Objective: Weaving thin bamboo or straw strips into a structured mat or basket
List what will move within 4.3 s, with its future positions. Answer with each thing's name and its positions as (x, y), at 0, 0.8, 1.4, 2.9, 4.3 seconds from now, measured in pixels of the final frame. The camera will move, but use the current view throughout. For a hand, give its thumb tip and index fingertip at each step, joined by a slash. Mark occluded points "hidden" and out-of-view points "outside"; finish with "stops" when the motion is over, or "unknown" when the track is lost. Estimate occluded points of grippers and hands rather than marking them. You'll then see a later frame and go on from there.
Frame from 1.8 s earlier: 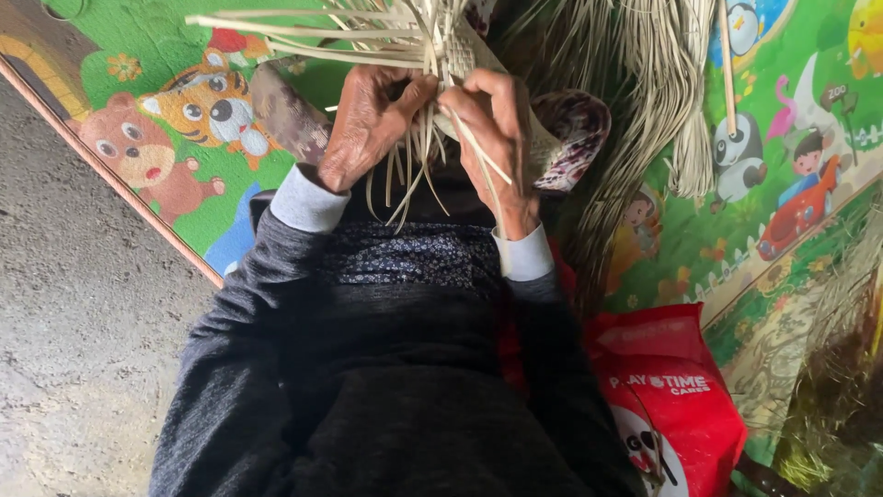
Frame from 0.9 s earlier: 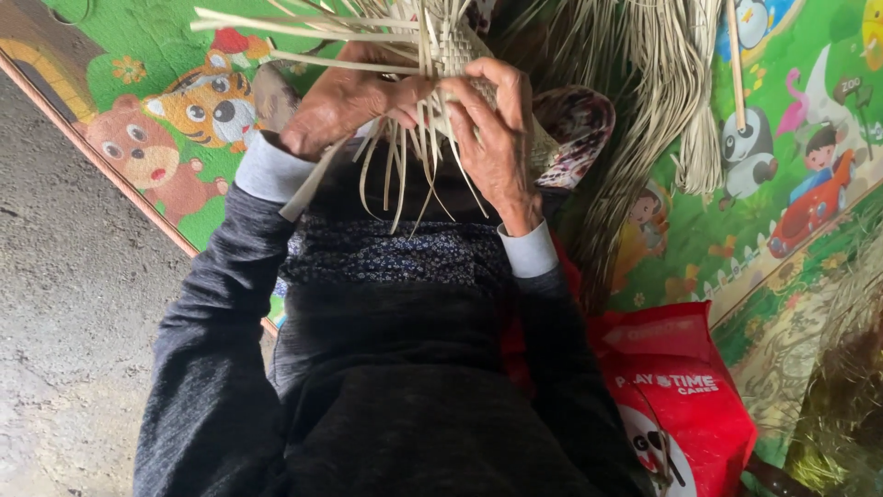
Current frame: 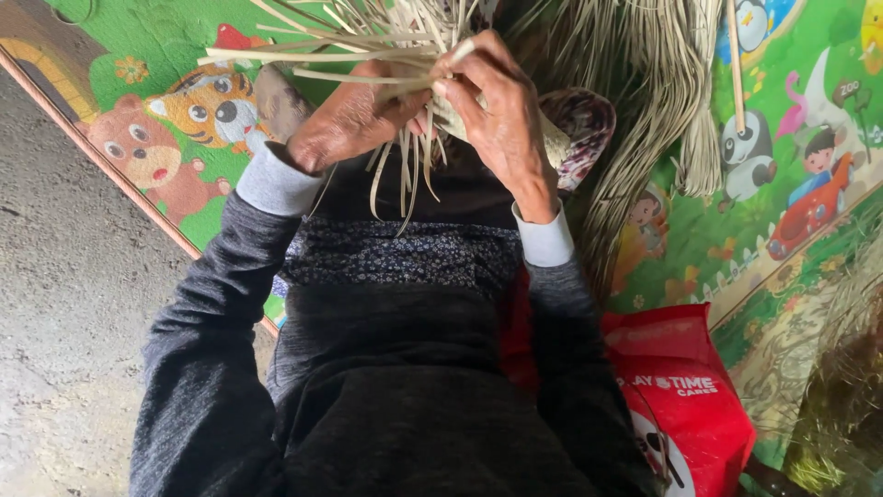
left hand: (425, 101)/(437, 100) (436, 98)/(444, 88) (416, 95)/(433, 77) (445, 113)/(446, 111) (434, 111)/(434, 91)
right hand: (437, 80)/(441, 80) (442, 94)/(441, 89) (438, 101)/(431, 87) (446, 97)/(448, 88) (450, 96)/(439, 78)

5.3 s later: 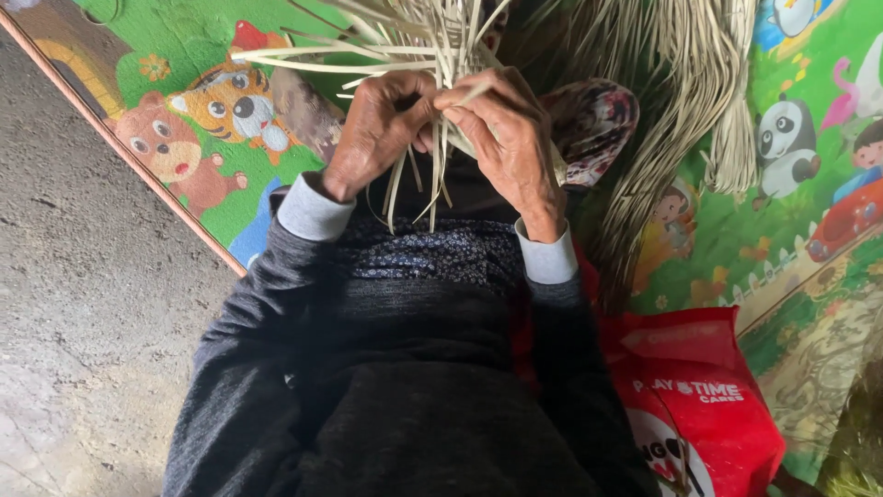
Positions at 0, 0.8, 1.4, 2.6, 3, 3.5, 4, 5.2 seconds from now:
left hand: (445, 104)/(444, 107) (431, 114)/(449, 101) (421, 111)/(434, 104) (439, 119)/(438, 112) (437, 108)/(435, 96) (437, 104)/(427, 94) (437, 106)/(425, 96) (428, 101)/(423, 102)
right hand: (445, 111)/(442, 99) (440, 95)/(444, 83) (434, 109)/(437, 85) (456, 69)/(450, 57) (451, 106)/(450, 106) (448, 106)/(441, 68) (447, 109)/(437, 82) (448, 112)/(456, 86)

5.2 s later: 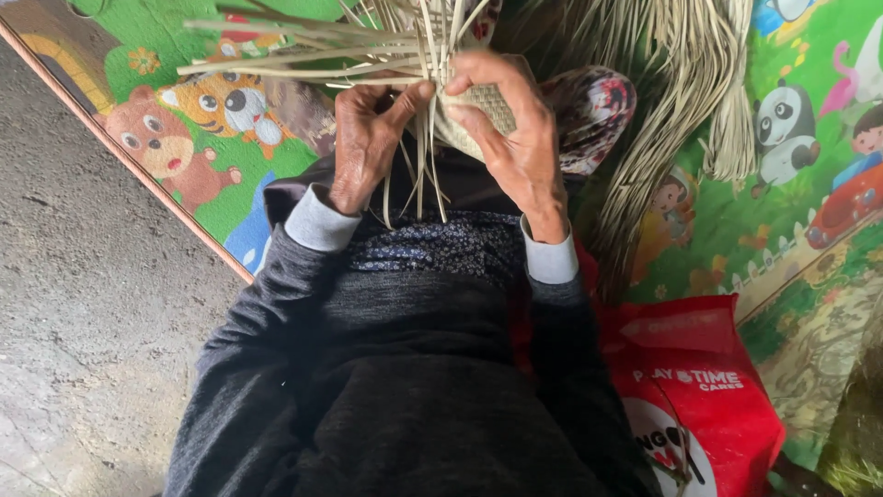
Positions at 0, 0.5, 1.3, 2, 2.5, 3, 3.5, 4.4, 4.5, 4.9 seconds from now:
left hand: (427, 95)/(422, 96) (429, 100)/(410, 98) (422, 97)/(422, 106) (425, 100)/(427, 121) (444, 112)/(439, 99) (440, 119)/(431, 110) (442, 103)/(443, 107) (436, 108)/(442, 98) stops
right hand: (448, 106)/(455, 79) (452, 107)/(439, 90) (442, 90)/(433, 79) (445, 109)/(443, 101) (448, 85)/(439, 82) (397, 94)/(404, 84) (477, 90)/(469, 79) (445, 74)/(435, 61) (440, 77)/(434, 68) (433, 82)/(441, 83)

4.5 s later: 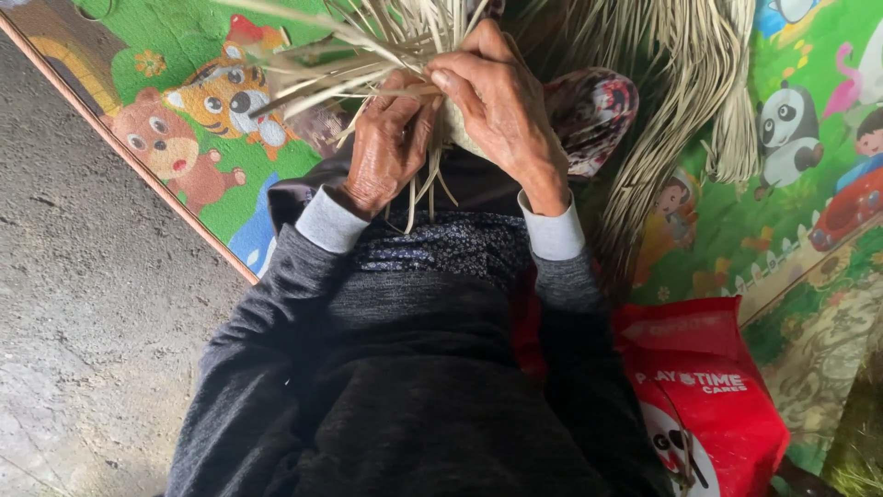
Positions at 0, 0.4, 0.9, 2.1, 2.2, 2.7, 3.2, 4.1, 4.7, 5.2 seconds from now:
partly woven straw pouch: (480, 97) (476, 104) (480, 102) (474, 111) (472, 110) (474, 112) (478, 110) (582, 75) (454, 104) (451, 98)
left hand: (435, 109)/(441, 97) (434, 109)/(439, 103) (442, 117)/(442, 119) (426, 112)/(428, 110) (419, 112)/(422, 101) (401, 99)/(392, 123) (424, 115)/(405, 110) (438, 14)/outside (405, 45)/(395, 45) (364, 62)/(368, 57)
right hand: (438, 75)/(432, 66) (431, 81)/(439, 81) (437, 69)/(439, 64) (446, 85)/(449, 82) (452, 122)/(452, 118) (430, 137)/(432, 140) (426, 141)/(425, 137) (637, 129)/(663, 74) (433, 127)/(443, 68) (412, 116)/(432, 53)

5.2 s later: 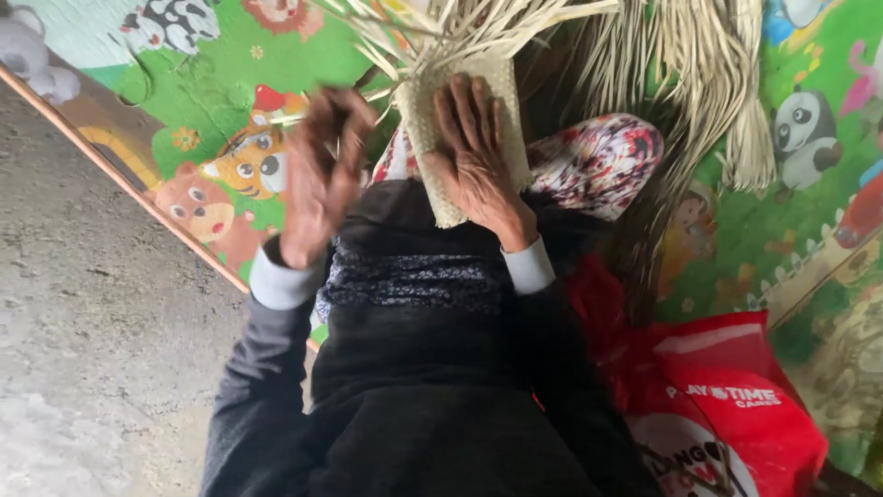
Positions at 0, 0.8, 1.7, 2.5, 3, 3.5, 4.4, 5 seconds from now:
partly woven straw pouch: (462, 133) (481, 131) (541, 177) (529, 207) (508, 191) (502, 203) (537, 194) (542, 193)
left hand: (369, 126)/(372, 123) (453, 163)/(434, 123) (528, 137)/(483, 137) (553, 209)/(556, 136) (499, 157)/(498, 105) (518, 135)/(498, 90) (534, 117)/(528, 106) (547, 153)/(558, 119)
right hand: (425, 154)/(440, 92) (423, 128)/(436, 70) (590, 164)/(591, 131) (592, 152)/(591, 131) (570, 154)/(574, 149) (562, 169)/(571, 136) (630, 158)/(602, 131) (607, 131)/(597, 100)

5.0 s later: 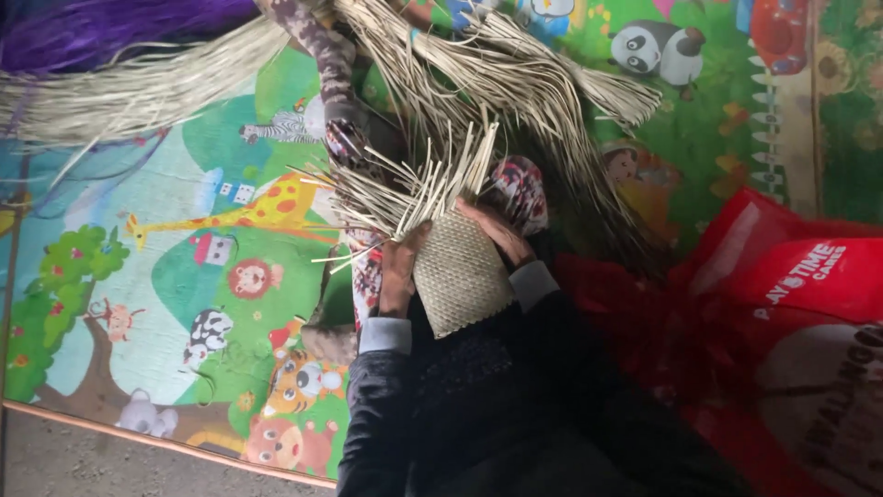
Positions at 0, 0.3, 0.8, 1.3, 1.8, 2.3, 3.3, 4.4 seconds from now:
partly woven straw pouch: (459, 269) (458, 275) (456, 278) (454, 276) (455, 278) (456, 273) (449, 271) (451, 285)
left hand: (425, 249)/(429, 226) (430, 268)/(434, 228) (441, 250)/(428, 238) (438, 248)/(428, 237) (439, 240)/(430, 231) (436, 240)/(428, 233) (386, 263)/(360, 237) (402, 260)/(372, 250)
right hand: (456, 209)/(453, 196) (461, 221)/(454, 211) (451, 210)/(452, 209) (446, 211)/(452, 210) (450, 211)/(448, 212) (449, 209)/(444, 210) (449, 209)/(440, 206) (436, 229)/(438, 218)

